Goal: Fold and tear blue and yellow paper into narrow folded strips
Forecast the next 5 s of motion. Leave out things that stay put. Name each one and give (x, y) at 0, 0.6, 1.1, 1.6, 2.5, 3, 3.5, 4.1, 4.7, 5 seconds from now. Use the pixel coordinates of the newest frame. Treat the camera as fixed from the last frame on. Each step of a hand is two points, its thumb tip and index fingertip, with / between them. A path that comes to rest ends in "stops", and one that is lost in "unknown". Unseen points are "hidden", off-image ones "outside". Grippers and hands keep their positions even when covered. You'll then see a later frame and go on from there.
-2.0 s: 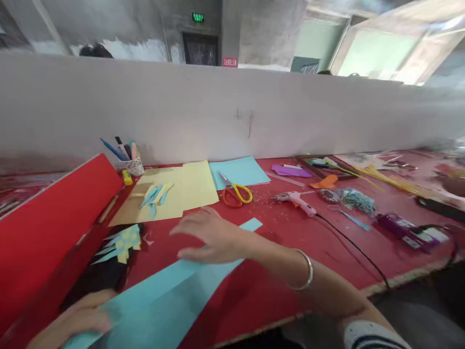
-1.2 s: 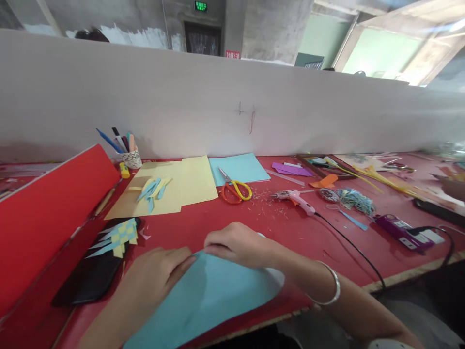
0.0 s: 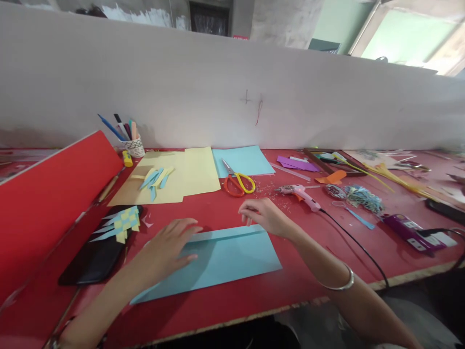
light blue paper sheet: (214, 259) (216, 257) (226, 235) (208, 248) (218, 267) (222, 267) (217, 271) (219, 272) stops
left hand: (191, 249)/(198, 230) (205, 224)/(208, 228) (175, 200)/(175, 186) (179, 198)/(156, 178) (193, 201)/(199, 201) (215, 193)/(213, 207) (213, 194)/(203, 208) (208, 195)/(197, 208) (203, 193)/(193, 205) (204, 195)/(195, 207)
right hand: (242, 211)/(243, 218) (226, 227)/(225, 228) (237, 210)/(239, 218) (229, 233)/(231, 234) (215, 195)/(218, 201) (213, 194)/(220, 202) (210, 198)/(218, 208) (213, 196)/(218, 207) (214, 204)/(222, 212) (207, 207)/(219, 214)

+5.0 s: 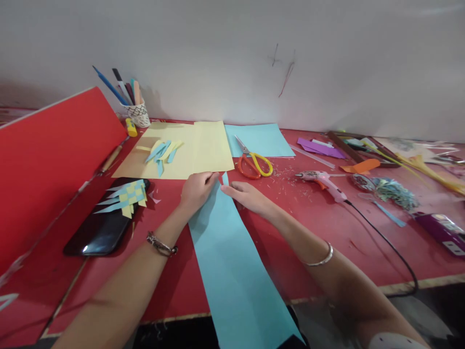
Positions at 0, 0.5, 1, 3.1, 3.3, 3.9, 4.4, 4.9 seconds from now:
light blue paper sheet: (235, 259) (239, 247) (240, 223) (221, 203) (222, 200) (223, 197) (220, 193) (220, 189)
narrow light blue paper strip: hidden (255, 221) (265, 207) (248, 204) (247, 201) (247, 196) (247, 193) (244, 186)
left hand: (218, 174)/(207, 186) (208, 168)/(197, 182) (190, 155)/(205, 164) (210, 170)/(203, 182) (208, 170)/(200, 183) (208, 169)/(204, 180) (205, 167)/(200, 179) (208, 170)/(203, 181)
right hand: (221, 187)/(235, 197) (232, 184)/(243, 193) (249, 161)/(255, 175) (240, 175)/(253, 183) (241, 173)/(253, 183) unknown

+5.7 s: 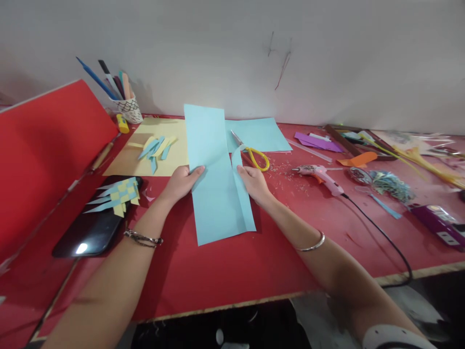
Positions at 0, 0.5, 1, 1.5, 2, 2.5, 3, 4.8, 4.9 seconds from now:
light blue paper sheet: (215, 176) (208, 170) (210, 166) (213, 155) (215, 152) (213, 157) (204, 148) (180, 126) (178, 126)
narrow light blue paper strip: (239, 176) (233, 167) (236, 164) (238, 159) (240, 162) (239, 160) hidden (238, 150) (240, 150)
left hand: (204, 168)/(199, 179) (199, 165)/(195, 176) (200, 165)/(191, 178) (201, 164)/(196, 177) (203, 165)/(200, 177) (205, 166)/(202, 179) (199, 162)/(196, 176) (195, 163)/(193, 165) unknown

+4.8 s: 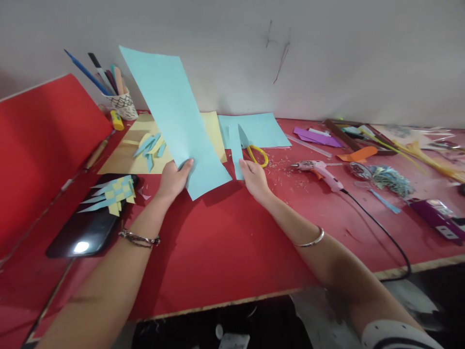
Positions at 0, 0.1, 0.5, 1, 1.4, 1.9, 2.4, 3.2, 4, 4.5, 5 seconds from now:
light blue paper sheet: (174, 121) (172, 121) (164, 122) (220, 171) (250, 225) (241, 228) (241, 231) (234, 227) stops
narrow light blue paper strip: (235, 145) (237, 145) (224, 154) (226, 160) (228, 165) stops
right hand: (240, 160)/(248, 174) (241, 159)/(248, 173) (235, 162)/(238, 173) (247, 172)/(228, 168) (266, 239)/(250, 239) (253, 231)/(250, 241) (256, 257)/(249, 249) (243, 211)/(249, 217) stops

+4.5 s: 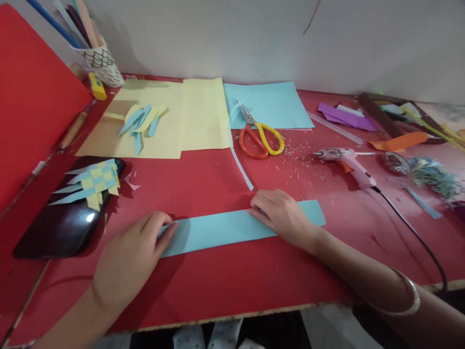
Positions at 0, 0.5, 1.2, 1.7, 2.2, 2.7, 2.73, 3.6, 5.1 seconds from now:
left hand: (170, 223)/(167, 231) (244, 279)/(253, 237) (240, 298)/(252, 243) (239, 294)/(252, 241) (240, 294)/(252, 242) (239, 295)/(250, 241) (237, 294)/(249, 241) (154, 300)/(164, 255) (174, 233)/(170, 238)
right hand: (248, 207)/(255, 214) (251, 208)/(255, 213) (282, 203)/(283, 211) (281, 202)/(282, 209) (259, 208)/(267, 212) (259, 206)/(266, 212) (259, 205)/(266, 212) (259, 206)/(266, 211) (217, 219)/(225, 222)

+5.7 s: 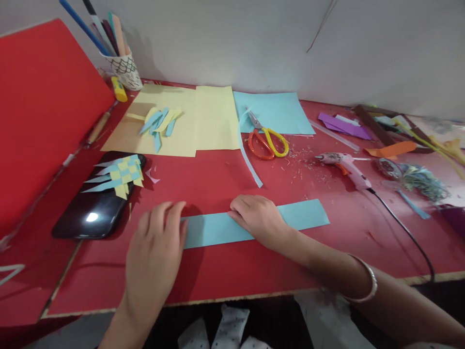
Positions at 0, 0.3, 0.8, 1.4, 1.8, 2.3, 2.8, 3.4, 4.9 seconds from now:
left hand: (185, 223)/(186, 206) (238, 268)/(240, 227) (221, 293)/(231, 243) (161, 292)/(178, 251) (233, 285)/(239, 241) (234, 292)/(243, 240) (234, 290)/(243, 239) (232, 288)/(242, 239) (167, 260)/(166, 262)
right hand: (230, 212)/(236, 215) (228, 211)/(234, 214) (229, 212)/(234, 214) (231, 211)/(234, 214) (230, 211)/(233, 213) (242, 237)/(248, 211) (269, 233)/(263, 209) (305, 224)/(301, 202) (330, 240)/(317, 225)

